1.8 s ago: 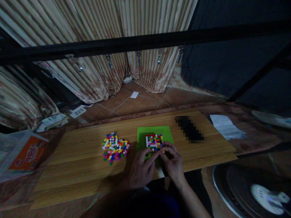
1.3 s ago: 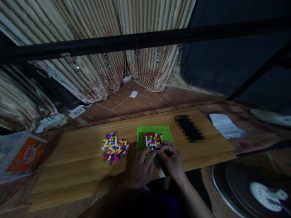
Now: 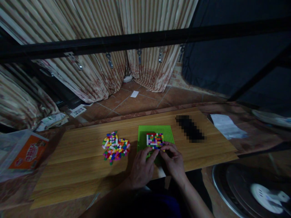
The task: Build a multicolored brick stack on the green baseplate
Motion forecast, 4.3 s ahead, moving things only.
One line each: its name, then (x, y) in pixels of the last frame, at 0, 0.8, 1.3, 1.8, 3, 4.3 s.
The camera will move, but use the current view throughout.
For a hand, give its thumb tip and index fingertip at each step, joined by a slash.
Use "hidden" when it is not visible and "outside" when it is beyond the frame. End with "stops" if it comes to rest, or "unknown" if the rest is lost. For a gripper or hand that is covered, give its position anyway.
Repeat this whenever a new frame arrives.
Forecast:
left hand: (151, 161)/(158, 151) (150, 162)/(157, 151) (150, 161)/(157, 150) (150, 161)/(156, 150) (148, 158)/(151, 146) (147, 156)/(146, 141)
right hand: (161, 150)/(161, 150) (161, 151)/(161, 151) (161, 150)/(161, 151) (160, 149)/(160, 148) (159, 148)/(158, 142) (165, 146)/(163, 139)

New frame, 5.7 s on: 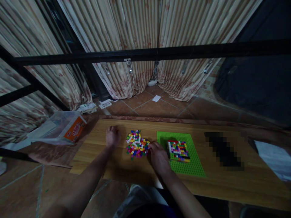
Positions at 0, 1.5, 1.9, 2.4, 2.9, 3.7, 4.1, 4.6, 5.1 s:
left hand: (118, 131)/(118, 127) (125, 124)/(126, 121) (125, 124)/(126, 122) (124, 124)/(126, 121) (124, 124)/(126, 121) (146, 149)/(147, 149) (146, 151)/(144, 157) (141, 148)/(142, 150) (140, 147)/(142, 147)
right hand: (151, 150)/(147, 149) (151, 154)/(147, 149) (151, 154)/(147, 151) (152, 147)/(148, 144) (149, 145)/(147, 145) (148, 149)/(146, 143) (147, 153)/(147, 149) (152, 146)/(147, 145) (146, 142)/(144, 142)

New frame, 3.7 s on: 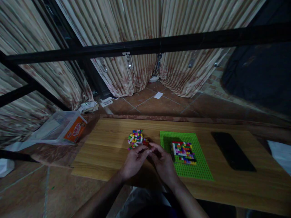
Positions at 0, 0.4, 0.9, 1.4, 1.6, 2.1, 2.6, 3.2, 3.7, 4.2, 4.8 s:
small yellow brick: hidden hidden hidden hidden (146, 143) (146, 148) (144, 147) (148, 146) (150, 147) (151, 151) (151, 150)
left hand: (148, 151)/(150, 151) (149, 153)/(147, 159) (144, 149)/(144, 151) (142, 148)/(144, 148) (143, 146)/(144, 143) (147, 147)/(146, 150) (145, 148)/(145, 147) (144, 150)/(145, 151) (134, 136)/(138, 131) (135, 135)/(137, 133) (138, 136)/(138, 134)
right hand: (150, 152)/(149, 145) (150, 156)/(150, 151) (155, 147)/(149, 146) (149, 142)/(146, 143) (148, 144)/(146, 144) (147, 148)/(146, 146) (146, 147)/(143, 146) (149, 147)/(146, 147) (153, 148)/(148, 148) (154, 151)/(149, 150) (154, 151)/(149, 151)

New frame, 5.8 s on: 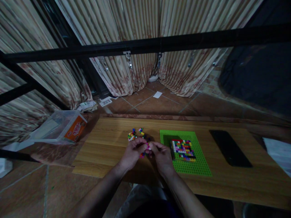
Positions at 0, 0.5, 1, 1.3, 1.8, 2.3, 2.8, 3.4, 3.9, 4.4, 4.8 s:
small yellow brick: (150, 145) (146, 143) (149, 144) (149, 144) (149, 142) (148, 160) (148, 166) (151, 151) stops
left hand: (149, 144)/(147, 145) (140, 143)/(143, 142) (139, 132)/(143, 129) (138, 132)/(141, 132) (146, 146)/(149, 147) (152, 165)/(148, 163) (150, 167)/(147, 167) (142, 151)/(145, 152) (131, 141)/(135, 137) (135, 139)/(137, 139) (136, 140)/(137, 142)
right hand: (149, 142)/(147, 145) (148, 143)/(145, 144) (152, 146)/(148, 146) (153, 147)/(149, 147) (151, 143)/(149, 141) (149, 161)/(147, 159) (148, 165)/(147, 170) (155, 152)/(150, 150) stops

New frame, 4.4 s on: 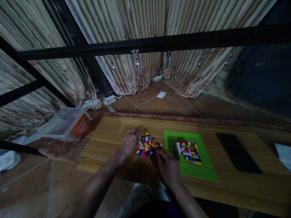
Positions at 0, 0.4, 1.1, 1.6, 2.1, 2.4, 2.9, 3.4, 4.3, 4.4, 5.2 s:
small yellow brick: (156, 152) (157, 151) (152, 148) (154, 146) (156, 146) (153, 145) (153, 145) (153, 146) (149, 144) (150, 145) (151, 141)
left hand: (139, 138)/(141, 138) (140, 140)/(141, 141) (146, 146)/(147, 148) (142, 141)/(147, 137) (143, 139)/(144, 138) (149, 141)/(147, 138) (154, 144)/(152, 143) (153, 143)/(151, 146) (150, 144)/(149, 144) (151, 145)/(149, 145) (135, 134)/(139, 132)
right hand: (159, 155)/(154, 153) (159, 154)/(154, 152) (153, 149)/(149, 148) (157, 149)/(151, 147) (158, 149)/(153, 148) (155, 147)/(152, 144) (153, 147)/(151, 148) (152, 145)/(151, 150) (149, 142)/(147, 144) (149, 143)/(147, 145) (153, 143)/(149, 141)

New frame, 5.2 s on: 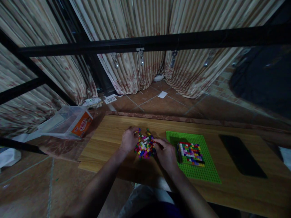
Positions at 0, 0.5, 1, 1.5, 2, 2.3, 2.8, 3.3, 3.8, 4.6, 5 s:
small yellow brick: (153, 142) (154, 145) (154, 149) (174, 165) (210, 176) (212, 171) (213, 173) (206, 164) (203, 161) hidden hidden
small red brick: hidden hidden (151, 148) (167, 163) (167, 166) (166, 164) stops
left hand: (136, 134)/(141, 132) (138, 135)/(141, 135) (153, 152)/(153, 153) (170, 166)/(170, 167) (168, 166)/(167, 168) (167, 165)/(166, 165) stops
right hand: (155, 144)/(151, 141) (157, 147)/(152, 146) (154, 150)/(151, 148) (176, 169)/(171, 165) (208, 177)/(204, 171) (214, 174)/(207, 168) (213, 174)/(210, 168) (209, 169)/(204, 164) (205, 167)/(199, 159) (208, 168)/(205, 161) (208, 170)/(200, 162)

